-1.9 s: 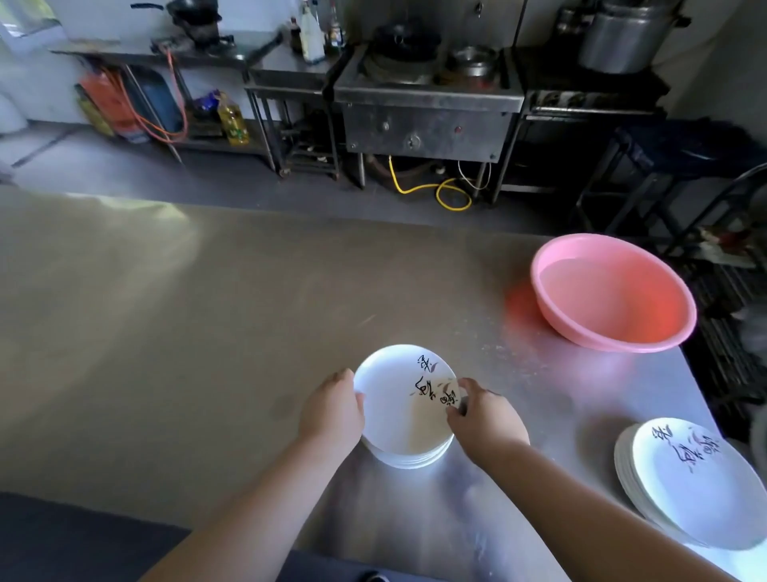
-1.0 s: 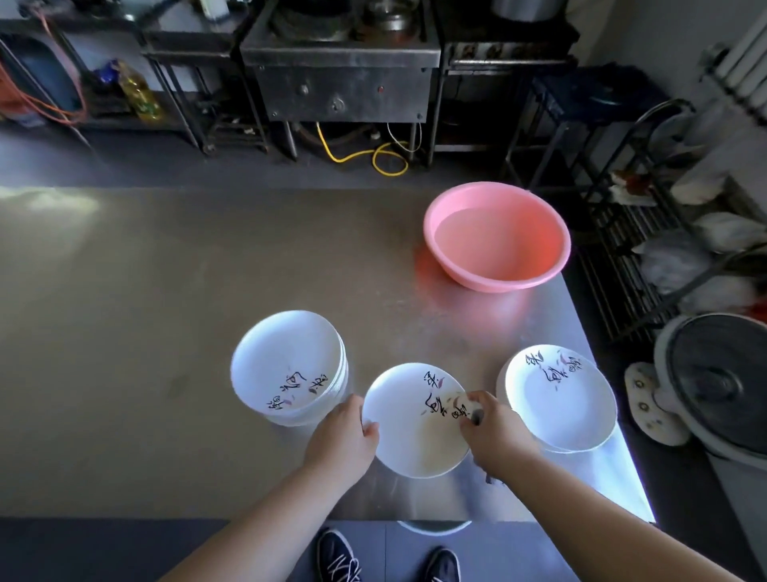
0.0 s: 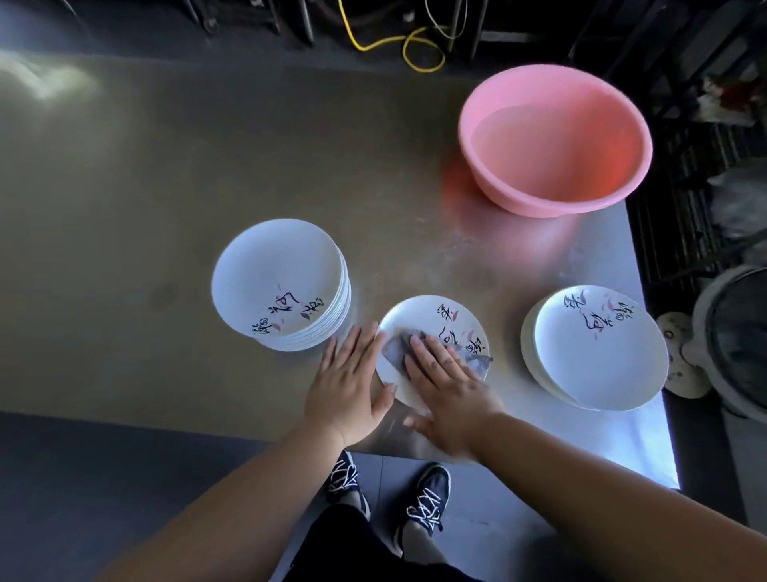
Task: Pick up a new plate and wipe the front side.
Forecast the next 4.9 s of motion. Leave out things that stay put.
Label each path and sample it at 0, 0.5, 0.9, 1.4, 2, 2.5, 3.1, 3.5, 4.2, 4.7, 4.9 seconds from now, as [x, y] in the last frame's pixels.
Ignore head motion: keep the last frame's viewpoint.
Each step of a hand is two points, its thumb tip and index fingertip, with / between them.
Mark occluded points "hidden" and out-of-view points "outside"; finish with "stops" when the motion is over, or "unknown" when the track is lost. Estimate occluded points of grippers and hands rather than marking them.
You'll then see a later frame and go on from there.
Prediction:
gray wiping cloth: [419, 353] [423, 352] [432, 362] [449, 345] [462, 353] [467, 367] [462, 329] [464, 327] [469, 359] [464, 343] [453, 371]
left hand: [390, 383]/[379, 335] [390, 384]/[378, 334] [390, 382]/[377, 333] [387, 382]/[376, 333] [387, 382]/[376, 334] [397, 395]/[383, 360] [405, 391]/[388, 386] [403, 400]/[401, 379] [433, 425]/[414, 382] [410, 406]/[408, 383] [419, 401]/[412, 382]
right hand: [403, 411]/[412, 355] [416, 412]/[420, 366] [425, 420]/[433, 373] [432, 411]/[453, 365] [439, 411]/[470, 366] [438, 409]/[463, 358] [439, 363]/[463, 319] [452, 362]/[464, 317] [449, 391]/[469, 347] [447, 380]/[464, 337] [436, 413]/[449, 391]

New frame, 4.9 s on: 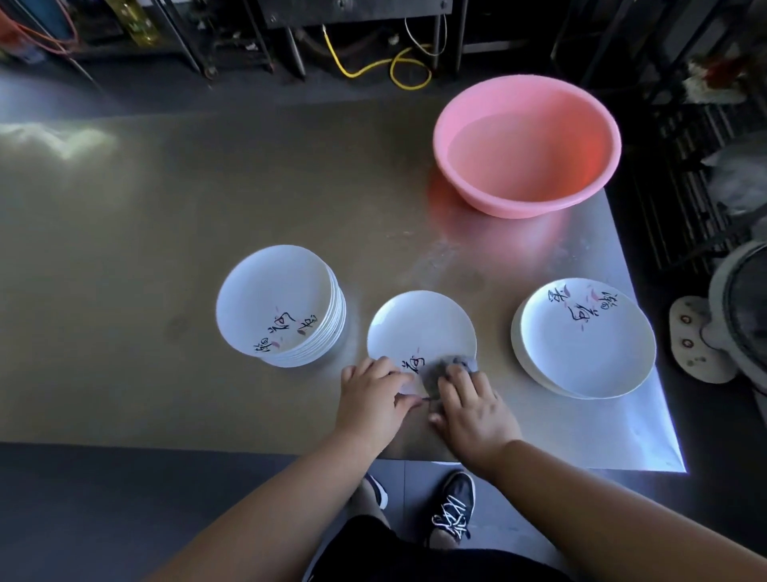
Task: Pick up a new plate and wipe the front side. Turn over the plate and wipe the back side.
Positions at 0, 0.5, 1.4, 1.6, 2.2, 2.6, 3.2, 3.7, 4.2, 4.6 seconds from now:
white plate with black calligraphy: [422, 346] [421, 355] [446, 272] [451, 247] [521, 213] [547, 218] [583, 245] [616, 294] [605, 203] [580, 269]
gray wiping cloth: [448, 372] [464, 398] [551, 259] [586, 216] [516, 243] [565, 243] [689, 158] [686, 82] outside [683, 131]
left hand: [419, 403]/[410, 386] [392, 369]/[365, 345] [375, 260]/[375, 229] [378, 247]/[385, 209] [443, 249]/[445, 185] [470, 231]/[463, 176] [497, 249]/[477, 181] [525, 263]/[515, 189] [511, 241]/[499, 143] [477, 225]/[501, 167]
right hand: [435, 414]/[448, 391] [457, 353]/[483, 346] [510, 241]/[531, 223] [567, 199]/[579, 193] [479, 397]/[492, 249] [514, 395]/[541, 247] [601, 275]/[641, 151] [722, 156]/[693, 32] [735, 202]/outside [724, 222]/[705, 108]

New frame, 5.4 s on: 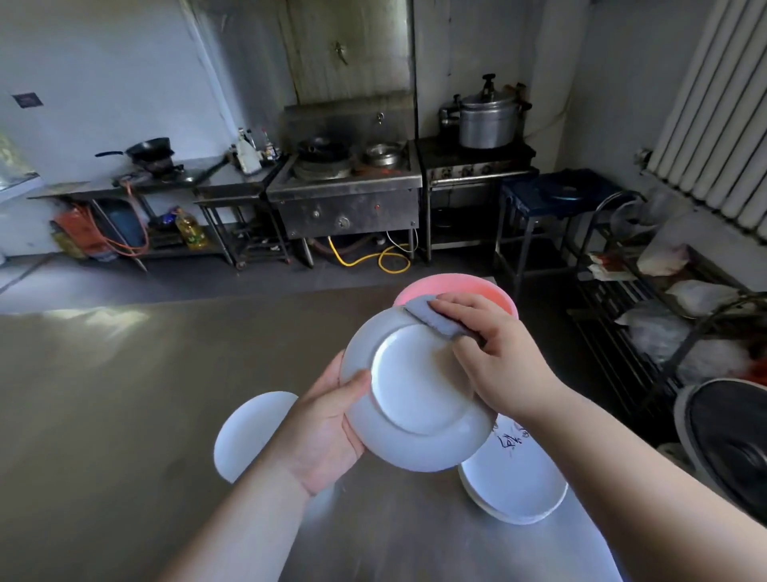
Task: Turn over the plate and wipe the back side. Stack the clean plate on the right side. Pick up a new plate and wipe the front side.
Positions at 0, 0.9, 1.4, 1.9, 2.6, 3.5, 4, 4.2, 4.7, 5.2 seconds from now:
white plate with black calligraphy: [419, 386] [405, 361] [397, 341] [459, 403] [528, 474] [515, 463] [502, 457] stops
gray wiping cloth: [434, 316] [443, 309] [455, 343] [535, 389] [608, 485] [565, 462] [476, 425] [393, 423] [308, 431] [315, 428]
left hand: [375, 373]/[387, 340] [371, 368]/[377, 335] [385, 358]/[384, 332] [428, 410]/[427, 370] [484, 430]/[486, 446] [472, 445]/[458, 437] [388, 422]/[380, 414] [298, 416]/[289, 420] [217, 435]/[214, 438] [221, 433]/[218, 433]
right hand: [466, 338]/[432, 304] [459, 331]/[448, 294] [401, 400]/[440, 338] [515, 367]/[527, 403] [589, 473]/[585, 469] [565, 459]/[572, 466] [458, 421]/[472, 412] [376, 427]/[396, 429] [304, 428]/[311, 430] [313, 435]/[313, 426]

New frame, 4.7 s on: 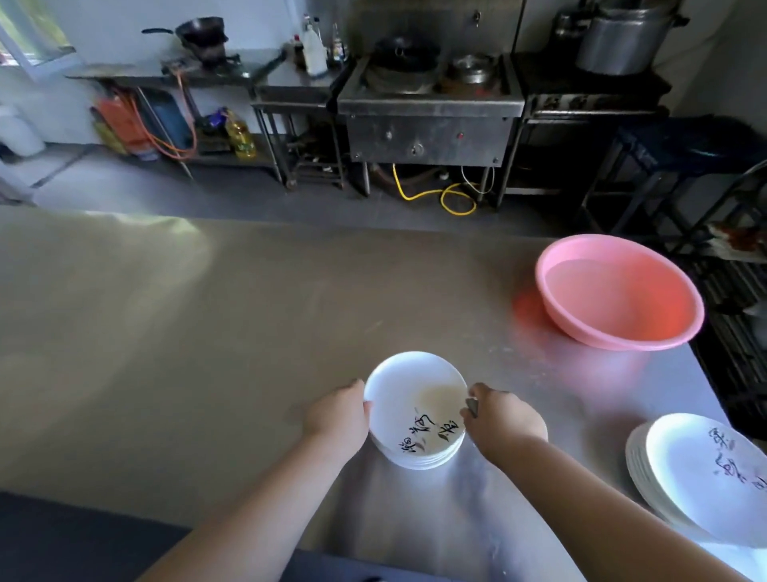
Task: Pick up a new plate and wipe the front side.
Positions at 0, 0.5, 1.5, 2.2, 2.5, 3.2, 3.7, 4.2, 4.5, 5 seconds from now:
white plate with black calligraphy: [415, 403] [427, 401] [533, 481] [534, 477] [534, 474] [533, 478] [534, 479] [533, 474] [532, 472] [526, 482]
gray wiping cloth: [472, 407] [491, 408] [596, 496] [526, 470] [530, 460] [533, 480] [551, 471] [567, 460] [574, 490] [572, 494]
left hand: [367, 395]/[359, 395] [375, 395]/[374, 395] [490, 490]/[492, 464] [496, 508]/[481, 454] [496, 508]/[479, 455] [494, 510]/[479, 456] [495, 507]/[480, 455] [496, 506]/[478, 454] [499, 508]/[480, 455] [508, 535]/[488, 508]
right hand: [469, 403]/[473, 405] [490, 416]/[488, 406] [598, 498]/[595, 491] [504, 526]/[509, 476] [508, 508]/[514, 455] [526, 540]/[524, 492] [532, 521]/[531, 463] [553, 507]/[556, 453] [552, 538]/[565, 497] [556, 536]/[562, 480]

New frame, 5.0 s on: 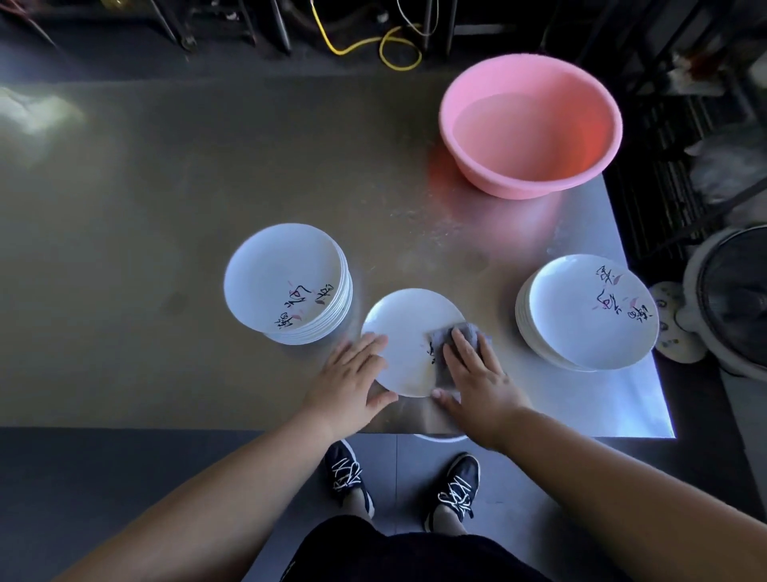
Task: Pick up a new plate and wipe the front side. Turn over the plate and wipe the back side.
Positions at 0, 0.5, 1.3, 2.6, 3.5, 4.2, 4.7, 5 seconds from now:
white plate with black calligraphy: [415, 342] [416, 332] [415, 335] [416, 341] [419, 327] [420, 329] [453, 275] [456, 251]
gray wiping cloth: [454, 347] [455, 322] [454, 348] [456, 355] [436, 372] [471, 369] [527, 316] [570, 237]
left hand: [393, 391]/[378, 370] [399, 380]/[389, 370] [396, 390]/[394, 362] [421, 395]/[406, 359] [398, 379]/[406, 359] [389, 337]/[360, 321] [356, 220]/[383, 255] [397, 232]/[404, 198]
right hand: [433, 385]/[448, 336] [428, 350]/[450, 318] [423, 385]/[445, 344] [430, 398]/[449, 350] [438, 381]/[442, 377] [456, 334]/[462, 338] [547, 221]/[527, 258] [541, 215]/[553, 207]

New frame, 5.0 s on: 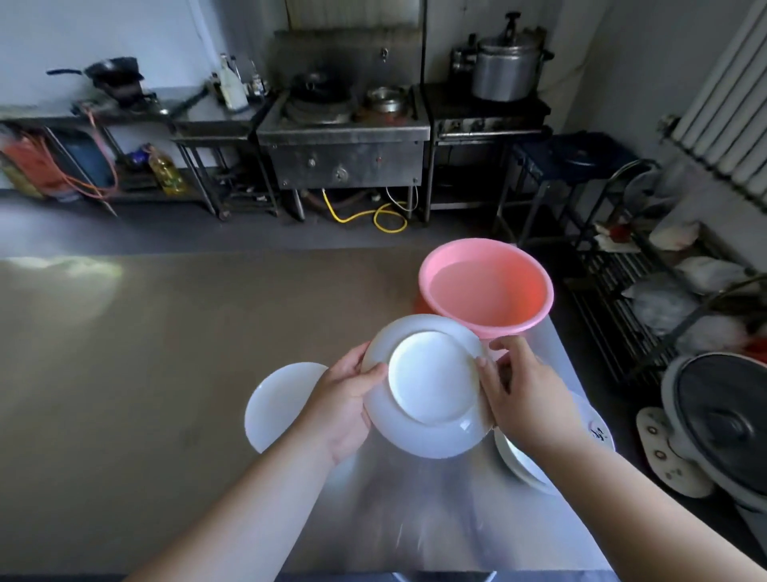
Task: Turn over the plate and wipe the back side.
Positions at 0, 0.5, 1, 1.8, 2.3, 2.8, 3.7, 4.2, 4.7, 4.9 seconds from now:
white plate with black calligraphy: [429, 385] [439, 350] [436, 314] [433, 301] [429, 270] [428, 246] [435, 276] [423, 279] [441, 265] [430, 285]
gray wiping cloth: [505, 374] [434, 272] [440, 267] [462, 261] [478, 223] [493, 279] [503, 297] [499, 304] [519, 246] [491, 232]
left hand: [387, 372]/[392, 348] [400, 331]/[404, 298] [393, 305]/[395, 268] [384, 295]/[383, 258] [372, 266]/[373, 227] [383, 262]/[374, 221] [414, 276]/[413, 239] [385, 288]/[385, 246] [416, 277]/[413, 242] [382, 282]/[393, 252]
right hand: [483, 359]/[491, 354] [432, 309]/[430, 266] [406, 337]/[434, 257] [435, 318]/[467, 243] [501, 241]/[498, 191] [464, 308]/[512, 253] [467, 309]/[520, 260] [432, 352]/[495, 282] [510, 268]/[506, 243] [499, 260]/[493, 215]

